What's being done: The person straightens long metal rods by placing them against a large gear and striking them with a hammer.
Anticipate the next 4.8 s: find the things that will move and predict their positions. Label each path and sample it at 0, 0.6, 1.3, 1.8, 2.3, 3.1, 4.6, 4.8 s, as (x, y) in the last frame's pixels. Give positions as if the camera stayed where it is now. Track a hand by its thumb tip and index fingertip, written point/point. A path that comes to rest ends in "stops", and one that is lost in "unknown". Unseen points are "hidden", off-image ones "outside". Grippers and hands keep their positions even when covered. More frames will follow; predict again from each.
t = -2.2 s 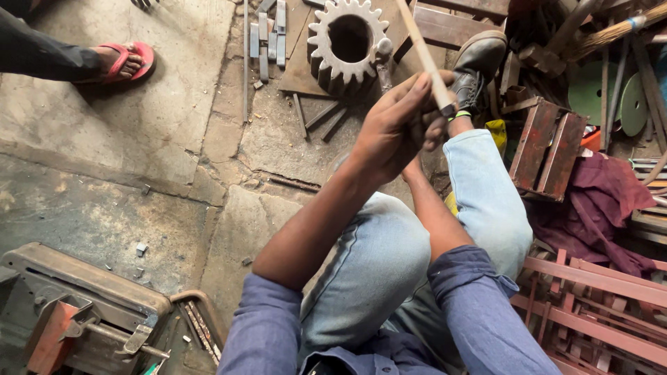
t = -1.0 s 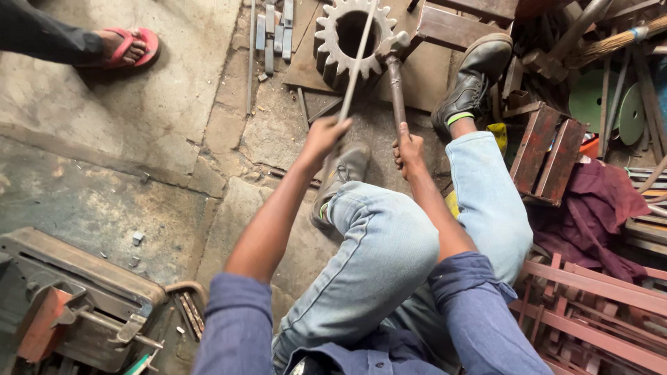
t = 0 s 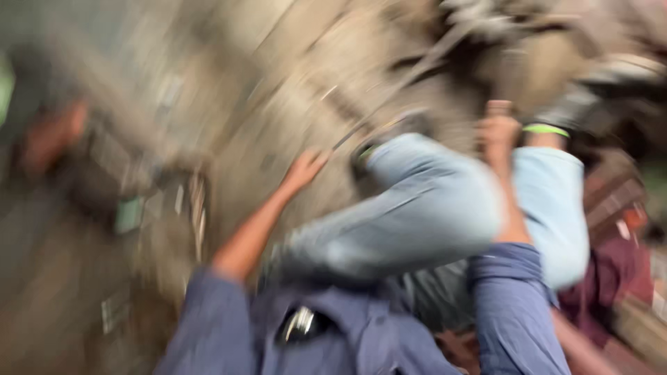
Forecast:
long square metal rod: (401, 83) (404, 140) (402, 91) (542, 79) (551, 66) (427, 82) (383, 104) (383, 104)
hammer: (508, 73) (483, 85) (458, 97) (482, 82) (472, 89) (514, 89) hidden (467, 152)
green and white tape measure: (129, 214) (129, 214) (129, 214) (129, 214) (129, 214) (129, 214) (129, 214) (77, 305)
left hand: (327, 156)/(323, 151) (323, 196)/(319, 190) (385, 137)/(383, 133) (602, 121)/(632, 131) (627, 96)/(648, 130) (379, 156)/(376, 167) (86, 283)/(63, 302) (95, 292)/(85, 302)
right hand: (463, 109)/(454, 130) (400, 102)/(403, 125) (458, 133)/(446, 157) (455, 157)/(453, 158) (456, 155)/(460, 153) (498, 139)/(474, 158) (435, 132)/(433, 144) (460, 131)/(456, 141)

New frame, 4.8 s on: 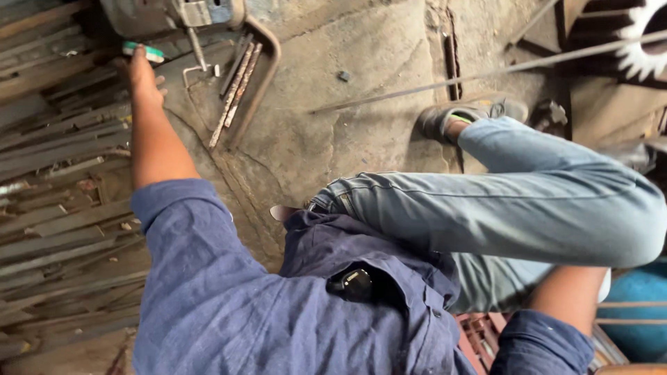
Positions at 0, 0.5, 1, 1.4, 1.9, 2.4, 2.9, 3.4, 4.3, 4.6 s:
green and white tape measure: (144, 51) (180, 76) (477, 61) (614, 154) (464, 113) (533, 101) (544, 104) (476, 70) (331, 107) (334, 115)
left hand: (146, 46)/(126, 49) (180, 56)/(166, 45) (474, 75)/(497, 69) (654, 173)/outside (473, 125)/(465, 115) (528, 105)/(519, 97) (525, 104)/(518, 97) (457, 70)/(444, 62) (334, 101)/(321, 91) (333, 106)/(317, 93)
right hand: (629, 182)/(610, 186) (664, 172)/(650, 166) outside (638, 157)/(639, 151) outside outside outside outside (618, 240)/(624, 236) (613, 238)/(621, 234)

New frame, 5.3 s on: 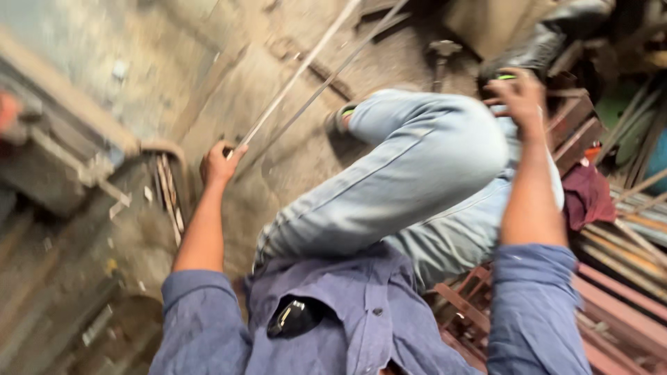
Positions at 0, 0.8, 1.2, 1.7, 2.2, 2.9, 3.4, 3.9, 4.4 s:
long square metal rod: (342, 69) (342, 69) (382, 34) (419, 13) (558, 42) (570, 34) (557, 24) (412, 24) (414, 32)
hammer: (441, 65) (431, 93) (452, 81) (463, 73) hidden hidden hidden (440, 89) (539, 24)
green and white tape measure: (227, 152) (289, 121) (306, 134) stops
left hand: (246, 148)/(232, 149) (273, 116)/(251, 115) (305, 139)/(298, 135) (450, 45)/(450, 41) outside outside outside (399, 74)/(398, 85) (363, 110)/(361, 112)
right hand: (495, 85)/(502, 72) (419, 131)/(427, 125) (458, 113)/(462, 101) (489, 69)/(500, 76) (516, 82)/(510, 84) (540, 101)/(541, 79) (478, 98)/(493, 86) (432, 112)/(421, 127) (528, 58)/(513, 62)

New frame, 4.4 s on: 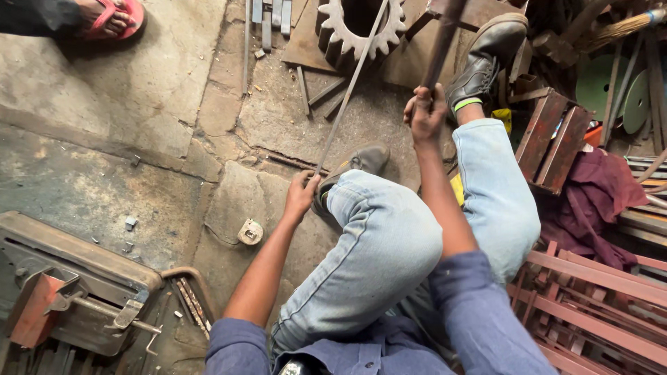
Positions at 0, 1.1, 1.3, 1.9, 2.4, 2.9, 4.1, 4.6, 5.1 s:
long square metal rod: (352, 83) (445, 63) (420, 64) (352, 54) (349, 93) (328, 110) (458, 46) (434, 60) (339, 72)
hammer: (442, 44) (397, 50) (400, 44) (418, 38) (407, 52) outside (408, 50) (411, 39) (402, 78)
left hand: (319, 178)/(320, 179) (445, 57)/(467, 79) (410, 64)/(440, 83) (315, 157)/(320, 174) (296, 211)/(301, 228) (275, 230)/(272, 233) (470, 83)/(506, 78) (428, 69)/(458, 73) (301, 177)/(305, 188)
right hand: (426, 90)/(418, 95) (398, 129)/(398, 136) (398, 132)/(399, 135) (413, 94)/(405, 118) (403, 98)/(406, 115) (458, 9)/(435, 26) (443, 103)/(430, 115) (408, 117)/(406, 123) (395, 123)/(398, 141)

